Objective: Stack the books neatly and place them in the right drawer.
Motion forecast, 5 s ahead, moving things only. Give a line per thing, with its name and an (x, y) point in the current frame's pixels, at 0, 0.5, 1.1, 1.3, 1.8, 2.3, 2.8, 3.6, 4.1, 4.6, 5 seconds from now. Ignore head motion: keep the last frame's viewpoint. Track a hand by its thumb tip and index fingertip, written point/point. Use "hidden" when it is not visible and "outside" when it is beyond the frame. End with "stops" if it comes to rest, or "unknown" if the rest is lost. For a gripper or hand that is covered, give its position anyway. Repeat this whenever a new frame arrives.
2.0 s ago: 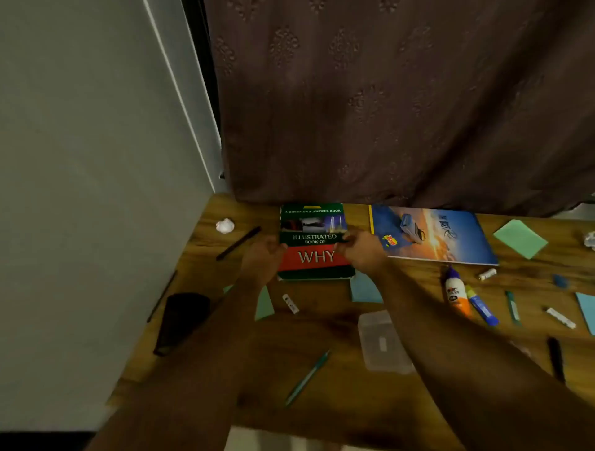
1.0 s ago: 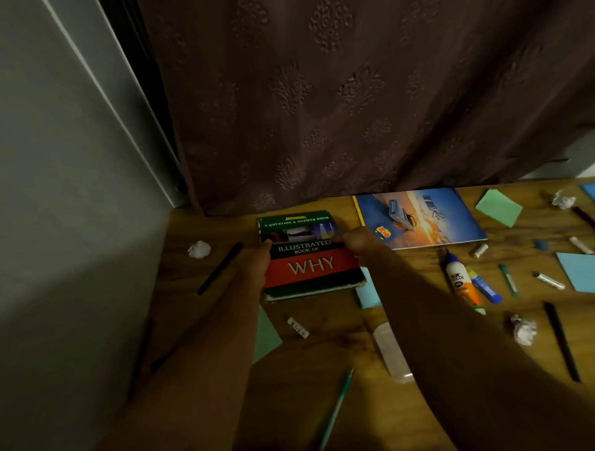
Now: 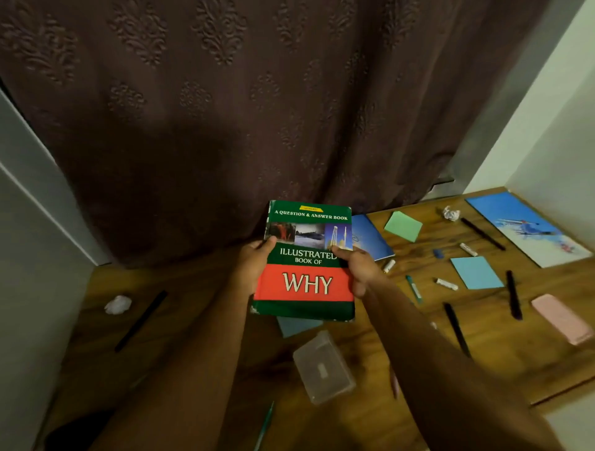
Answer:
green and red 'Illustrated Book of Why': (306, 260) (332, 254) (336, 242) (338, 242) (336, 245) (336, 240) (374, 212) (546, 233) (545, 233) (567, 242) (593, 244)
blue and orange notebook with yellow spine: (369, 237) (369, 237) (369, 237) (369, 237) (339, 243) (311, 261) (340, 243) outside (588, 292) outside outside
left hand: (275, 239)/(278, 249) (306, 235)/(306, 237) (335, 222)/(327, 224) (335, 222)/(325, 224) (335, 224)/(323, 225) (333, 215)/(324, 216) (385, 174)/(361, 173) (523, 194)/(504, 214) (516, 209)/(514, 222) (541, 229)/(535, 232) (566, 241)/(553, 248)
right hand: (328, 249)/(329, 251) (349, 257)/(345, 258) (340, 256)/(338, 257) (339, 248)/(342, 251) (339, 252)/(346, 252) (349, 246)/(352, 248) (394, 218)/(396, 235) (588, 227)/(580, 236) (578, 235)/(576, 236) (591, 241)/(587, 243) outside

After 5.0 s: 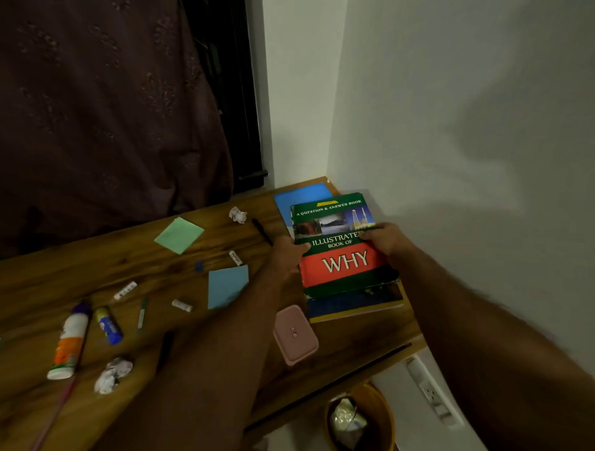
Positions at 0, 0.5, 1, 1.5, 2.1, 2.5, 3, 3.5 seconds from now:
green and red 'Illustrated Book of Why': (340, 245) (322, 216) (317, 210) (317, 214) (341, 226) (352, 258) (346, 257) (345, 257)
blue and orange notebook with yellow spine: (354, 302) (341, 264) (333, 257) (333, 261) (362, 283) (376, 316) (364, 313) (365, 313)
blue and white notebook: (297, 200) (297, 200) (297, 200) (336, 266) (366, 292) (383, 324) (370, 324) (370, 323)
left hand: (309, 244)/(305, 251) (297, 225)/(292, 229) (295, 215)/(287, 220) (295, 210)/(292, 215) (312, 222)/(309, 225) (324, 256)/(328, 259) (317, 258)/(311, 260) (321, 259)/(313, 257)
right hand: (360, 238)/(363, 235) (338, 208)/(342, 208) (334, 208)/(338, 208) (335, 214)/(340, 213) (352, 211)/(352, 216) (365, 248)/(367, 243) (362, 245)/(368, 252) (361, 245)/(368, 248)

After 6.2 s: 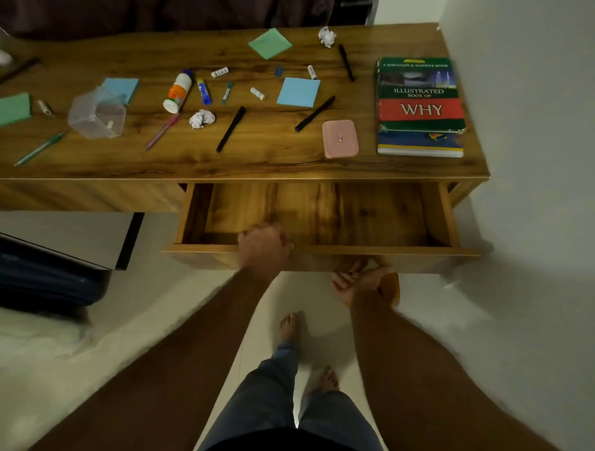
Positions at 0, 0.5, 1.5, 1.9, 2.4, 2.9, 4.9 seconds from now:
green and red 'Illustrated Book of Why': (418, 95) (418, 95) (425, 78) (416, 92) (424, 83) (435, 113) (382, 214)
blue and orange notebook with yellow spine: (419, 143) (419, 143) (415, 140) (410, 158) (420, 147) (437, 173) (377, 270)
blue and white notebook: (420, 153) (420, 153) (416, 150) (410, 166) (419, 158) (438, 188) (380, 279)
wooden desk drawer: (321, 253) (315, 281) (307, 279) stops
left hand: (292, 239)/(286, 238) (295, 263)/(296, 263) (400, 79)/(392, 92) (397, 89)/(392, 98) (407, 79)/(403, 88) (414, 106)/(404, 118) (351, 224)/(351, 219)
right hand: (394, 262)/(355, 263) (396, 251)/(389, 264) (455, 97)/(463, 102) (439, 109)/(445, 116) (441, 111)/(449, 111) (471, 124)/(464, 141) (396, 215)/(397, 217)

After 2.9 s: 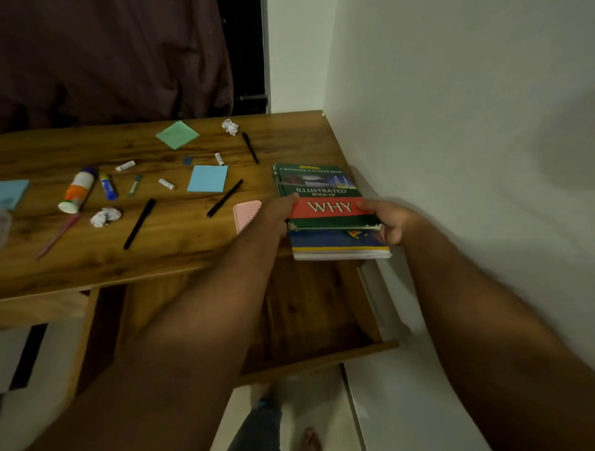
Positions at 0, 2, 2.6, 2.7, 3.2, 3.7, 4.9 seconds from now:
green and red 'Illustrated Book of Why': (324, 196) (303, 282) (305, 282) (305, 281) (308, 285) (307, 285) (308, 279)
blue and orange notebook with yellow spine: (338, 242) (309, 335) (305, 338) (304, 338) (309, 341) (309, 337) (337, 316)
blue and white notebook: (341, 256) (311, 347) (308, 349) (305, 350) hidden hidden hidden
left hand: (303, 196)/(299, 203) (275, 297)/(276, 290) (276, 296)/(274, 291) (277, 296)/(274, 291) (275, 302)/(276, 305) (284, 301)/(279, 296) (263, 353)/(265, 350)
right hand: (351, 204)/(353, 214) (312, 284)/(315, 284) (313, 299)/(331, 286) (311, 301)/(329, 283) (310, 307)/(323, 300) (308, 312)/(326, 294) (269, 376)/(268, 359)

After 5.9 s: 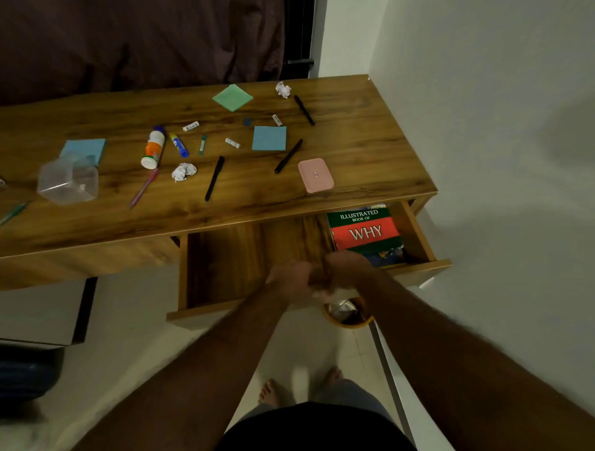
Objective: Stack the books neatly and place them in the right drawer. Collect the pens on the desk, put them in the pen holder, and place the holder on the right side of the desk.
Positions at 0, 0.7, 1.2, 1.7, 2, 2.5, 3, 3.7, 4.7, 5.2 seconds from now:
wooden desk drawer: (311, 295) (308, 236) (306, 224) (282, 231) (282, 231) hidden hidden hidden hidden hidden
left hand: (319, 291)/(317, 275) (304, 233)/(298, 210) (292, 215)/(290, 206) (256, 200)/(253, 194) (167, 198)/(163, 191) outside outside outside outside outside
right hand: (328, 293)/(327, 276) (315, 232)/(315, 215) (313, 216)/(310, 209) (264, 199)/(264, 195) (180, 202)/(187, 199) (10, 205)/(14, 205) outside outside outside unknown

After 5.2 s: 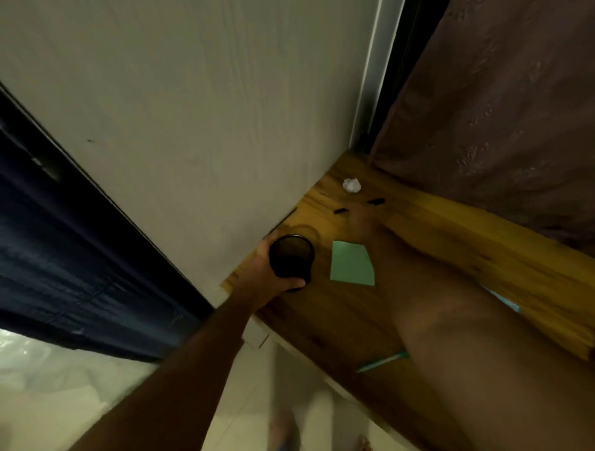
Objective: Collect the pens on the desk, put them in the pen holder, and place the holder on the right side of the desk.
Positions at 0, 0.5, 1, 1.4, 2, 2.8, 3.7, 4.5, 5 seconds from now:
black mesh pen holder: (292, 259) (290, 260) (290, 257) (292, 261) (293, 260) (271, 265) (274, 263) (330, 240) (352, 249)
black pen: (359, 206) (355, 218) (316, 195) (300, 244) (300, 255) (280, 257) (281, 256) (343, 236) (366, 246)
thin dark pencil: (284, 219) (284, 219) (284, 219) (284, 219) (284, 219) (279, 225) (273, 233) (337, 218) hidden
left hand: (304, 285)/(277, 235) (306, 284)/(274, 239) (306, 284)/(274, 239) (296, 263)/(270, 236) (298, 280)/(272, 245) (278, 286)/(253, 250) (279, 284)/(256, 250) (337, 263)/(315, 225) (365, 272)/(343, 232)

